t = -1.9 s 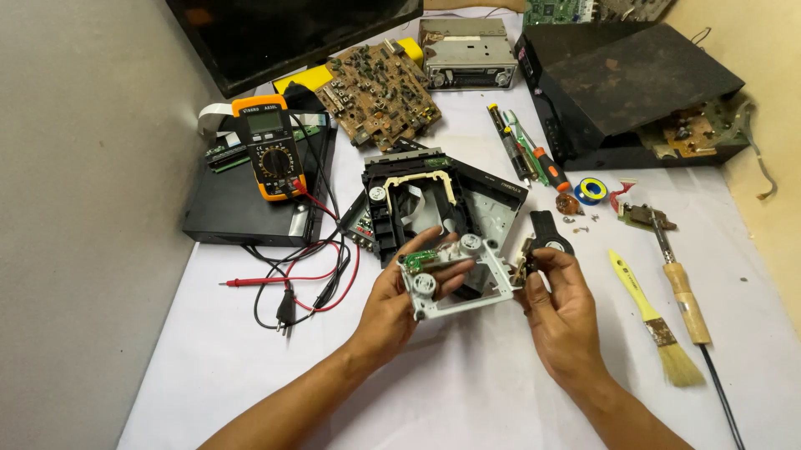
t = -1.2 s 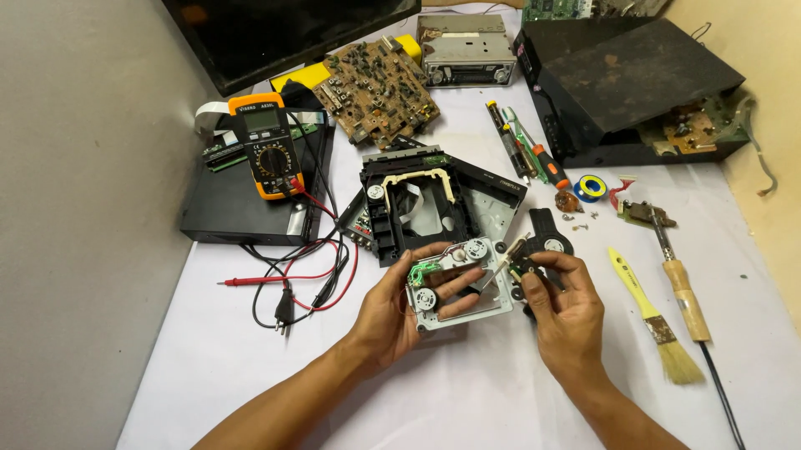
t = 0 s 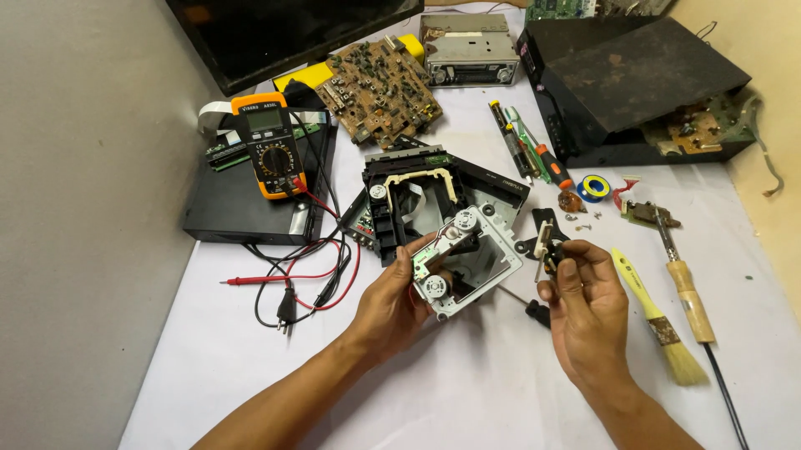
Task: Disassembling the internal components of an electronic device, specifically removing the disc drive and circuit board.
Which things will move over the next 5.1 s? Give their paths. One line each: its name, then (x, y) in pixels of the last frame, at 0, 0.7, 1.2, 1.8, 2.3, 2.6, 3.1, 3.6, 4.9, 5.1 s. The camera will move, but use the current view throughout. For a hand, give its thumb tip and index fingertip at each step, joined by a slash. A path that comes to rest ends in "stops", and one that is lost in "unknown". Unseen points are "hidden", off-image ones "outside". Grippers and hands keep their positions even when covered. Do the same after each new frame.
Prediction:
silver metal drive frame with motors: (464, 261) (480, 266) (487, 271) (488, 277) (488, 281) (488, 281) (487, 278) stops
small laser pickup unit: (549, 251) (515, 257) (509, 272) (504, 277) (502, 273) (500, 274) (508, 266) (520, 256) (505, 270) (504, 270)
left hand: (403, 248)/(441, 236) (462, 295)/(455, 236) (469, 301)/(462, 243) (472, 304)/(466, 248) (474, 304)/(467, 249) (473, 304)/(467, 249) (476, 307)/(466, 245) (474, 309)/(460, 242) (478, 312)/(470, 245) (464, 303)/(461, 242)
right hand: (567, 262)/(566, 250) (518, 282)/(527, 254) (511, 287)/(521, 264) (503, 293)/(513, 271) (506, 283)/(516, 264) (505, 287)/(511, 265) (515, 281)/(524, 261) (527, 280)/(538, 259) (511, 292)/(522, 266) (512, 289)/(521, 266)

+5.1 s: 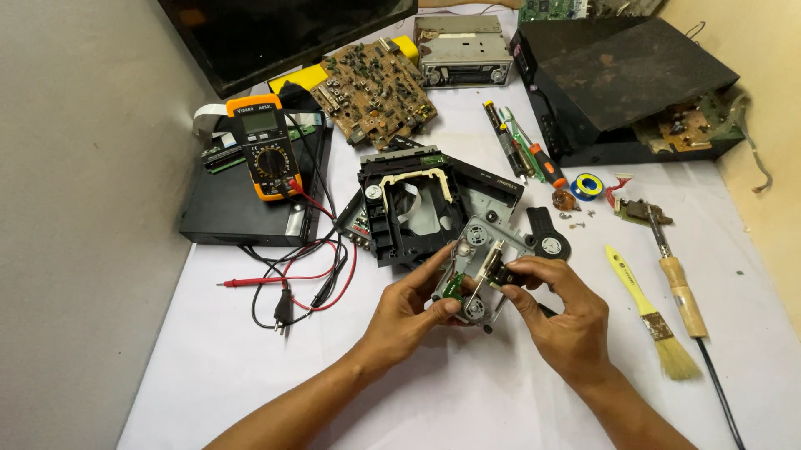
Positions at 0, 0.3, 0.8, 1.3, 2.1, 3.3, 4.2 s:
silver metal drive frame with motors: (482, 271) (482, 272) (484, 275) (484, 275) (468, 253) (499, 281) (571, 162)
small laser pickup unit: (498, 270) (498, 270) (494, 273) (503, 270) (544, 251) (500, 290) hidden
left hand: (458, 302)/(455, 243) (460, 300)/(456, 243) (465, 305)/(461, 248) (462, 303)/(458, 247) (440, 279)/(434, 231) (463, 303)/(461, 267) (411, 262)/(400, 231)
right hand: (506, 289)/(514, 266) (502, 285)/(514, 268) (499, 287)/(510, 267) (505, 283)/(516, 264) (562, 260)/(556, 237) (508, 280)/(482, 281) (579, 157)/(587, 177)

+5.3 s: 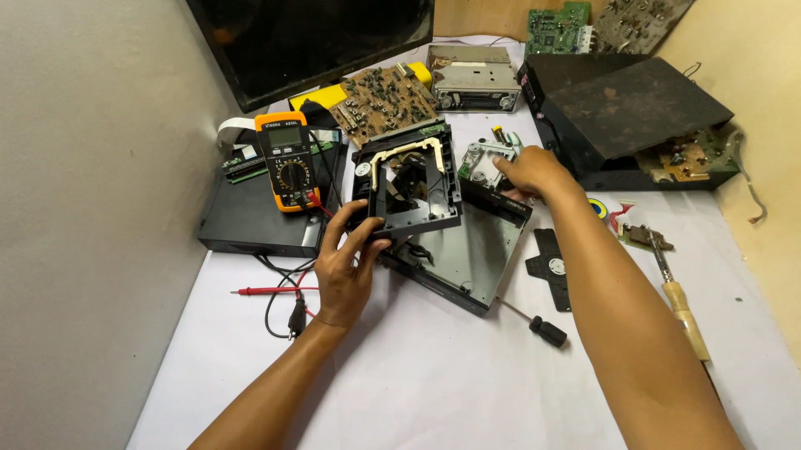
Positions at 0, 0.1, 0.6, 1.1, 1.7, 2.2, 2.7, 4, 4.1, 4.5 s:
black plastic disc drive housing: (405, 181) (410, 183) (439, 192) (452, 190) (452, 188) (452, 188) (454, 185) (461, 182) (458, 187) (430, 223)
left hand: (385, 238)/(381, 219) (392, 241)/(388, 223) (417, 266)/(419, 249) (415, 259)/(428, 249) (409, 254)/(421, 245) (406, 251)/(419, 242) (401, 247)/(416, 238) (415, 253)/(383, 207) (411, 259)/(364, 199) (357, 219)/(359, 213)
right hand: (488, 167)/(513, 176) (502, 162)/(512, 169) (496, 230)/(483, 216) (501, 232)/(491, 206) (496, 233)/(488, 206) (493, 234)/(485, 205) (491, 235)/(484, 209) (492, 236)/(486, 215) (485, 241)/(481, 222) (472, 277)/(459, 257)

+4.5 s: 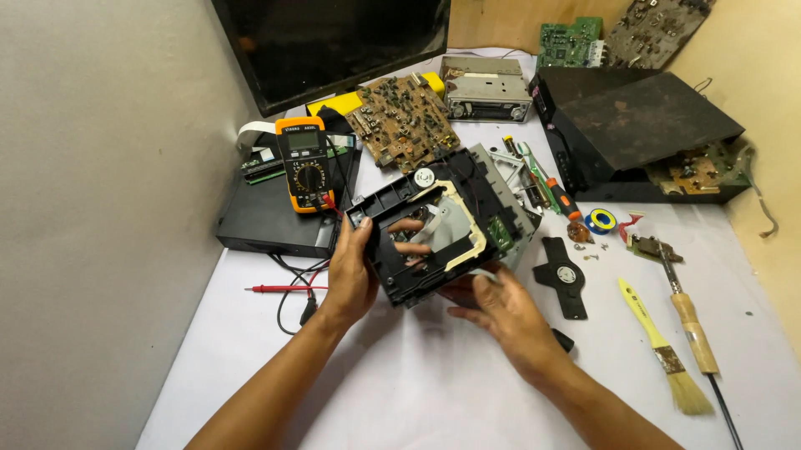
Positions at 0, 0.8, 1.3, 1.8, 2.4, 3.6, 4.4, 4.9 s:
black plastic disc drive housing: (438, 225) (447, 271) (449, 274) (455, 266) (458, 266) (518, 147) (506, 147) (506, 147)
left hand: (368, 219)/(370, 214) (383, 233)/(400, 244) (383, 236)/(432, 246) (387, 233)/(427, 238) (386, 231)/(423, 241) (402, 252)/(399, 245) (391, 245)/(385, 233) (392, 246)/(384, 241)
right hand: (478, 278)/(466, 259) (502, 316)/(501, 289) (513, 309)/(497, 292) (508, 315)/(520, 277) (510, 326)/(520, 279) (545, 169)/(559, 167) (428, 207)/(414, 208) (445, 211)/(432, 210)

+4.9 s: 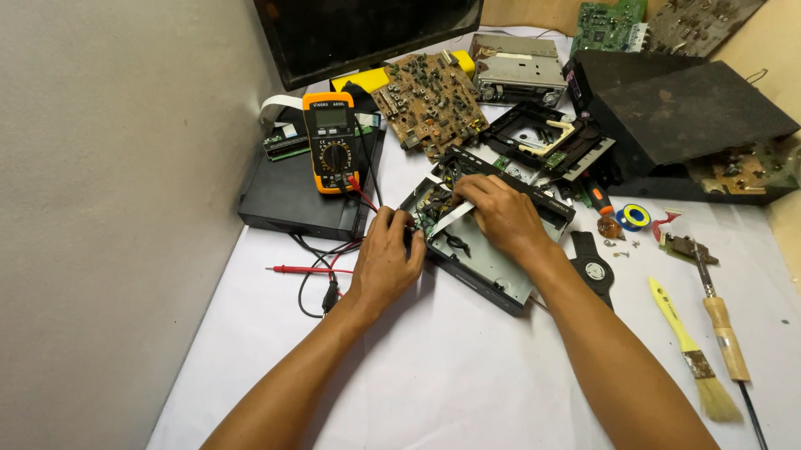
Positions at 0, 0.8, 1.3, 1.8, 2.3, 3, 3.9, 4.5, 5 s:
open DVD player chassis: (483, 238) (489, 234) (501, 231) (499, 227) (486, 224) (486, 229) (464, 228) stops
thin metal guide rod with black ends: hidden hidden (523, 286) (523, 286) (523, 286) (515, 272) (551, 297) (557, 302) (557, 302)
left hand: (419, 234)/(410, 228) (434, 247)/(420, 248) (411, 213)/(421, 204) (398, 221)/(424, 207) (400, 223)/(424, 218) (406, 220)/(420, 235) (399, 210)/(401, 220) (395, 215)/(390, 205) (411, 223)/(395, 194)
right hand: (474, 200)/(461, 199) (544, 206)/(543, 190) (570, 181)/(571, 163) (580, 176)/(587, 151) (568, 192)/(596, 157) (512, 274)/(515, 269) (544, 287)/(534, 288) (551, 291)/(537, 291) (551, 288)/(535, 290)

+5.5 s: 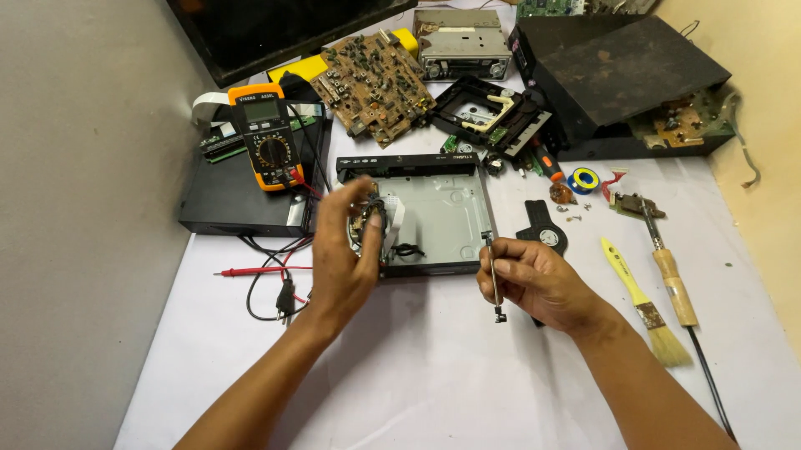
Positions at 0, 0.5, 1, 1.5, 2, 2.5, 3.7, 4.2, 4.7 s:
thin metal guide rod with black ends: (493, 276) (480, 264) (480, 264) (482, 263) (482, 264) (545, 205) hidden (511, 191) (511, 191)
black-handled screwdriver: (538, 321) (538, 321) (538, 321) (538, 321) (538, 321) (538, 321) (538, 321) (538, 321) (519, 302)
left hand: (367, 218)/(365, 179) (465, 296)/(475, 285) (464, 294)/(475, 284) (463, 298)/(473, 280) (463, 295)/(471, 280) (478, 318)/(488, 319) (469, 318)/(479, 323) (381, 236)/(367, 204) (368, 225)/(372, 214)
right hand: (494, 263)/(483, 266) (484, 255)/(476, 253) (483, 254)/(477, 253) (484, 252)/(481, 253) (485, 251)/(482, 251) (550, 189)/(544, 192) (526, 187)/(531, 184) (451, 232)/(447, 225) (523, 312)/(529, 297)

